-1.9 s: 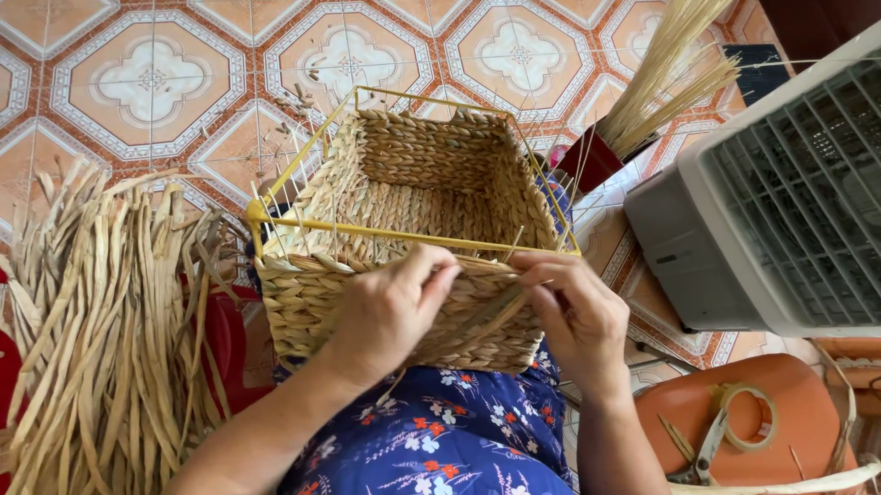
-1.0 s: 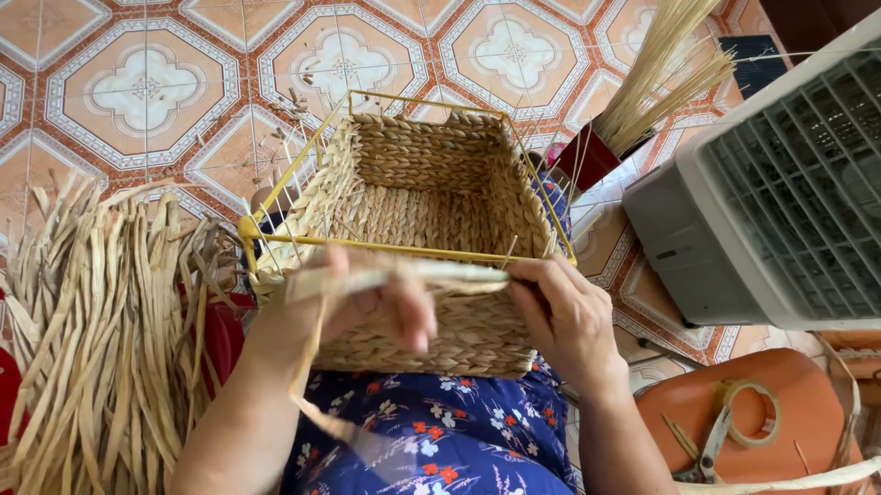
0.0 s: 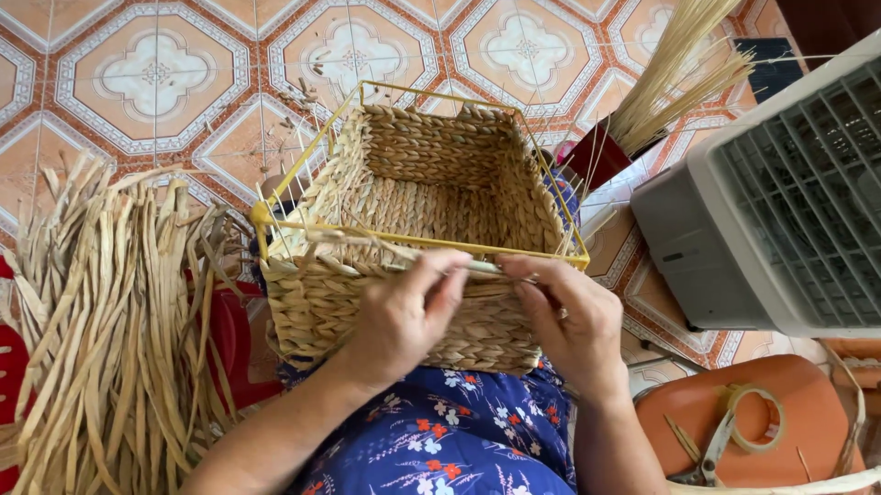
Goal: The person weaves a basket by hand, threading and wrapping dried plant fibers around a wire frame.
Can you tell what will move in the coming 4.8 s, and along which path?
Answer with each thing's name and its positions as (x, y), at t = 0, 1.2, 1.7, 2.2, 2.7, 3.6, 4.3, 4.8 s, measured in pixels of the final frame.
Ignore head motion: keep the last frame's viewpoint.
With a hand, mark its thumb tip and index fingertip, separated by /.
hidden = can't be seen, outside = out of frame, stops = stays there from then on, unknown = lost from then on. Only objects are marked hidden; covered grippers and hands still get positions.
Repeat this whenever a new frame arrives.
dried plant fiber strand: (399, 250) (346, 238) (390, 260) (379, 326) (430, 363) hidden (320, 317) (290, 280)
left hand: (465, 280)/(465, 263) (344, 335)/(384, 295) (484, 314)/(470, 304) (496, 297)/(494, 266) (500, 297)/(512, 271) (471, 298)/(469, 267) (281, 365)/(287, 358) (118, 281)/(148, 313)
right hand: (524, 275)/(517, 264) (505, 284)/(510, 264) (518, 290)/(510, 263) (533, 305)/(516, 267) (512, 269)/(482, 259) (554, 147)/(558, 159) (569, 216)/(564, 173) (510, 272)/(525, 220)

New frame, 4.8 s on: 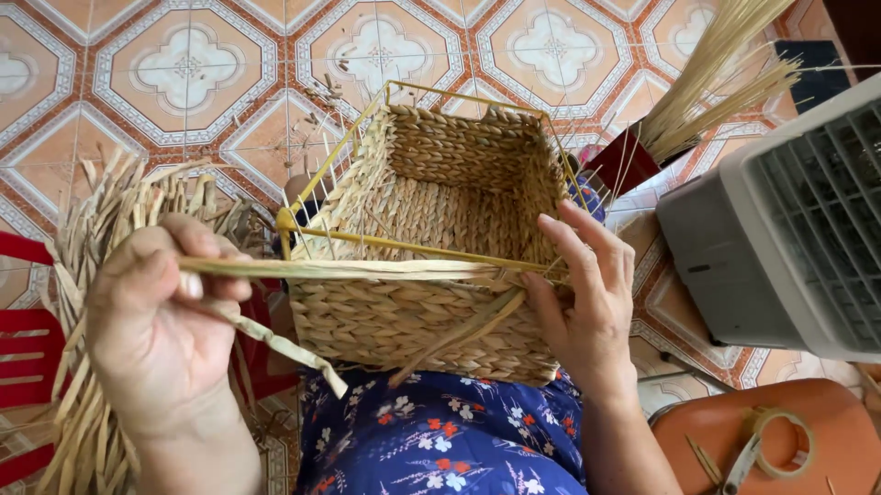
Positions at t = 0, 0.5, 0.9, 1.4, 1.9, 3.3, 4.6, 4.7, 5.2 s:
woven basket with yellow wire frame: (443, 241) (444, 249) (450, 238) (443, 234) (440, 234) (443, 227) (449, 221) (448, 223) (435, 224)
dried plant fiber strand: (317, 269) (637, 304) (642, 307) (621, 321) (515, 365) (531, 355) (526, 356) (526, 354) (498, 344)
left hand: (159, 261)/(184, 294) (499, 352)/(495, 302) (515, 305)/(487, 289) (485, 270)/(482, 259) (478, 260)/(481, 245) (518, 265)/(522, 244) (542, 290)/(548, 276) (542, 289)/(548, 280) (486, 289)/(488, 276)
right hand: (529, 274)/(548, 223) (635, 292)/(614, 293) (683, 308)/(655, 311) (662, 352)/(648, 338) (583, 434)/(551, 422) (545, 257)/(529, 242) (564, 276)/(557, 285) (567, 273)/(559, 286) (651, 238)/(629, 225)

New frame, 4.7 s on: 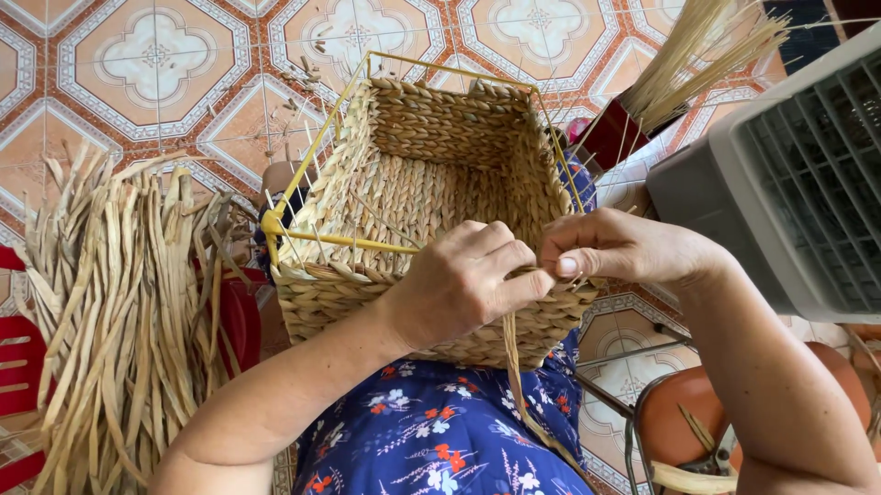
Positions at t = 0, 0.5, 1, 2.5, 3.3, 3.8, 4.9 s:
dried plant fiber strand: (515, 378) (481, 379) (481, 379) (481, 379) (498, 398) (589, 412) (561, 319)
left hand: (534, 288)/(540, 279) (474, 291)/(475, 280) (478, 279)/(474, 267) (599, 478)/(616, 466) (470, 284)/(514, 268) (492, 282)/(514, 267) (526, 277)/(523, 267)
right hand: (560, 269)/(552, 280) (650, 233)/(626, 218) (603, 310)/(594, 299) (518, 346)/(540, 301) (520, 400)/(503, 371) (555, 304)/(547, 258) (541, 355)/(583, 308)

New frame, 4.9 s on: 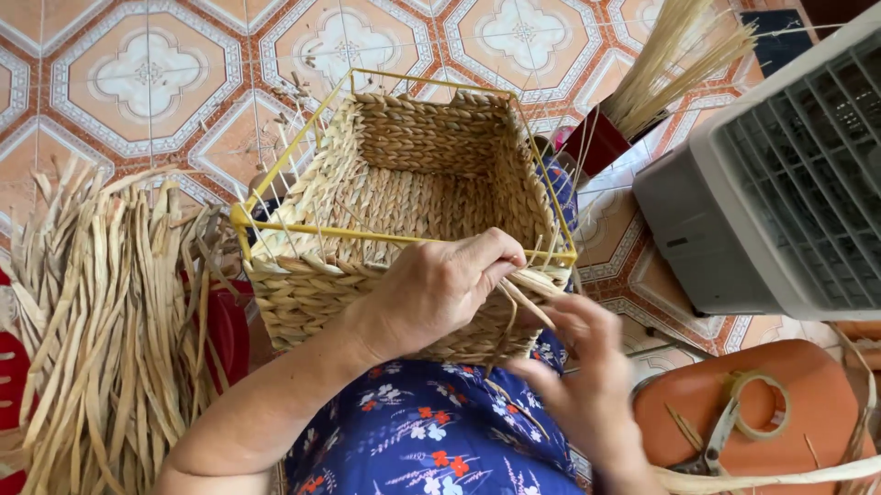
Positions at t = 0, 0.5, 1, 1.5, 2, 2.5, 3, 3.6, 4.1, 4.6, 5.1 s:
woven basket with yellow wire frame: (410, 224) (406, 232) (405, 238) (399, 226) (375, 264) (434, 242) (422, 244) (411, 239) (411, 239) (413, 212) (412, 216)
dried plant fiber strand: (540, 286) (647, 292) (555, 275) hidden hidden hidden hidden hidden hidden hidden hidden
long dried plant fiber strand: hidden hidden hidden hidden hidden hidden (144, 288) outside (516, 362) (754, 411) (687, 318)
left hand: (514, 268)/(511, 258) (524, 287)/(513, 279) (516, 286)/(514, 269) (523, 291)/(544, 277) (358, 283)/(362, 270) (129, 310)/(126, 308) (161, 303)/(145, 305) (10, 292)/(34, 285) (483, 372)/(483, 361) (519, 275)/(528, 241) (518, 282)/(520, 263)
right hand: (532, 346)/(571, 298) (590, 349)/(586, 324) (538, 299)/(544, 288) (555, 304)/(573, 289) (612, 297)/(617, 284) (690, 258)/(689, 256) (677, 264)/(677, 261) (761, 244)/(732, 254) (644, 358)/(627, 344) (712, 352)/(720, 334) (559, 275)/(565, 258)

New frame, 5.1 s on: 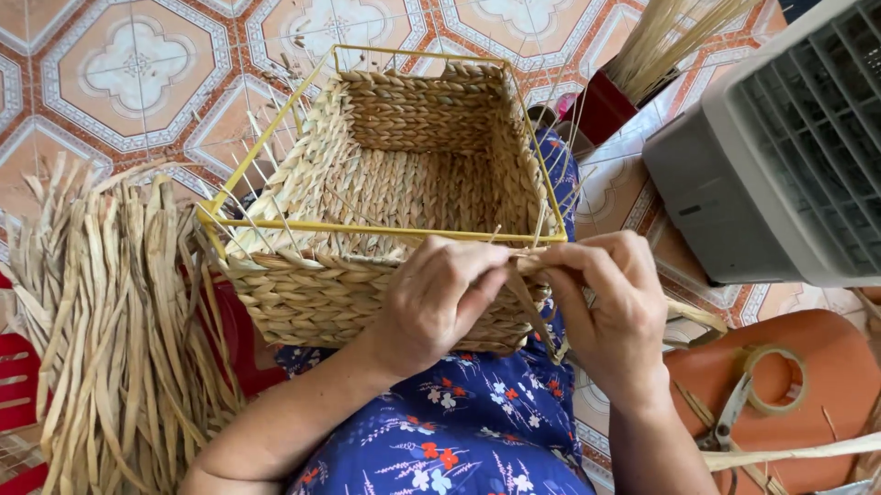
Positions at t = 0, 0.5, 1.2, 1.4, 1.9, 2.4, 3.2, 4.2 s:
woven basket with yellow wire frame: (391, 209) (390, 208) (379, 210) (382, 210) (374, 216) (376, 212) (404, 204) (384, 207)
metal scissors: (723, 428) (723, 428) (723, 428) (723, 428) (723, 428) (723, 428) hidden (700, 416)
long dried plant fiber strand: (688, 313) (677, 327) (580, 289) (583, 302) (580, 336) (545, 343) (580, 352) (570, 350)
left hand: (504, 277)/(502, 259) (482, 287)/(490, 280) (496, 273)/(509, 243) (520, 300)/(527, 269) (506, 271)/(505, 260) (523, 264)/(529, 256) (509, 274)/(523, 252) (519, 273)/(524, 259)
right hand: (549, 268)/(554, 249) (526, 275)/(530, 238) (533, 338)/(538, 317) (608, 302)/(607, 285) (523, 270)/(541, 223) (580, 289)/(595, 254) (691, 368)/(705, 358) (662, 445)/(713, 439)

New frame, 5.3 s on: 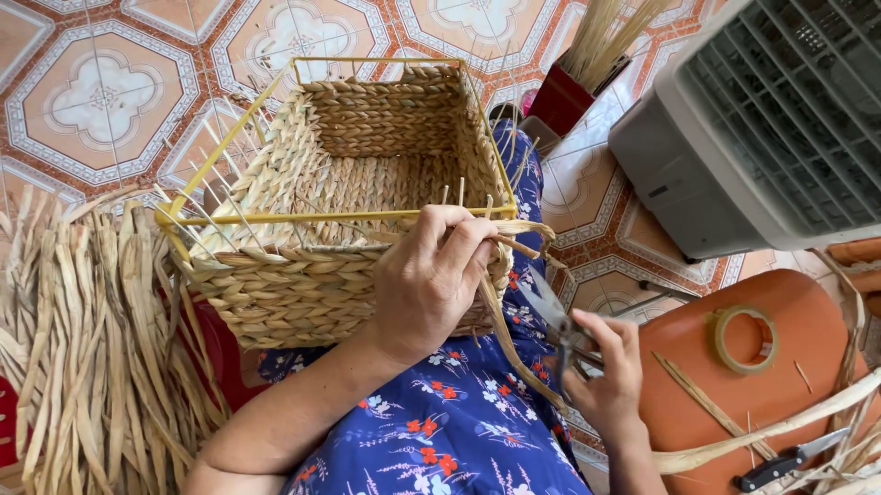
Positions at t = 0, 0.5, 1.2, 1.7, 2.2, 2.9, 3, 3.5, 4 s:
metal scissors: (562, 327) (538, 287) (730, 317) (749, 398) (748, 381) stops
long dried plant fiber strand: (507, 344) (503, 343) (500, 338) (506, 339) (502, 333) (535, 287) (543, 271) (677, 294) (613, 299)
left hand: (493, 242)/(492, 226) (481, 244)/(477, 215) (476, 241)/(468, 216) (491, 237)/(497, 210) (488, 230)/(482, 222) (491, 241)/(486, 222) (505, 276)/(503, 229) (490, 275)/(499, 250) (480, 295)/(501, 264)
right hand: (548, 354)/(582, 311) (524, 310)/(556, 269) (699, 323)/(719, 308) (736, 363)/(755, 352) (647, 272)/(650, 256) (557, 311)/(557, 289) (576, 289)/(572, 260) (797, 203)/(781, 180) (516, 244)/(531, 233)

